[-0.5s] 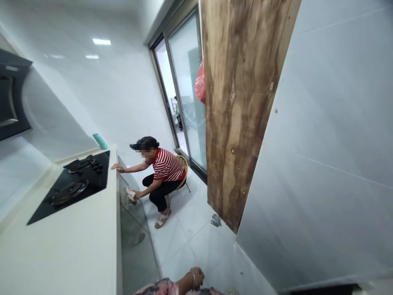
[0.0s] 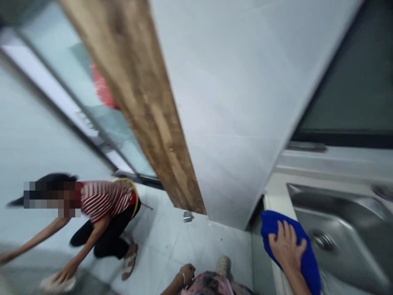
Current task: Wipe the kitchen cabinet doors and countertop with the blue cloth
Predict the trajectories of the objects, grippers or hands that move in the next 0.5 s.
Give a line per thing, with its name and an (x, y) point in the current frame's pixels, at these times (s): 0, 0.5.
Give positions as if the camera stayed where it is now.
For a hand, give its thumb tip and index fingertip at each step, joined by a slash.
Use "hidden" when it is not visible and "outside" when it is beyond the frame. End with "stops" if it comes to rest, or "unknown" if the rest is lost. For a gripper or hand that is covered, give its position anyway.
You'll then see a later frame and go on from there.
blue cloth: (289, 244) outside
left hand: (207, 266)/(205, 266) (234, 200)/(233, 201)
right hand: (277, 239)/(275, 221) outside/(291, 284)

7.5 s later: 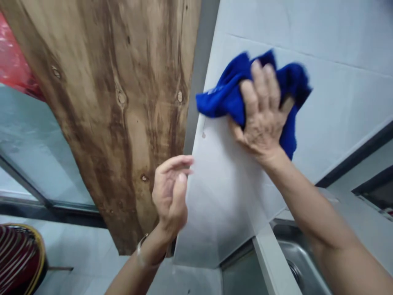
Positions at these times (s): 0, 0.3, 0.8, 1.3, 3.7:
blue cloth: (261, 97) (223, 191) (248, 99) outside (225, 157)
right hand: (226, 121)/(237, 84) (209, 190)/(198, 182) (232, 127)/(218, 104) outside (207, 178)/(210, 155)

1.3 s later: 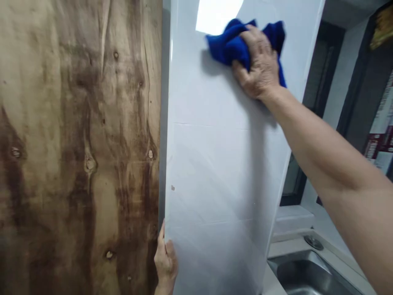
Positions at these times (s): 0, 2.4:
blue cloth: (249, 48) (198, 204)
left hand: (166, 239)/(162, 224) outside
right hand: (233, 69)/(243, 35) (186, 232)/(184, 205)

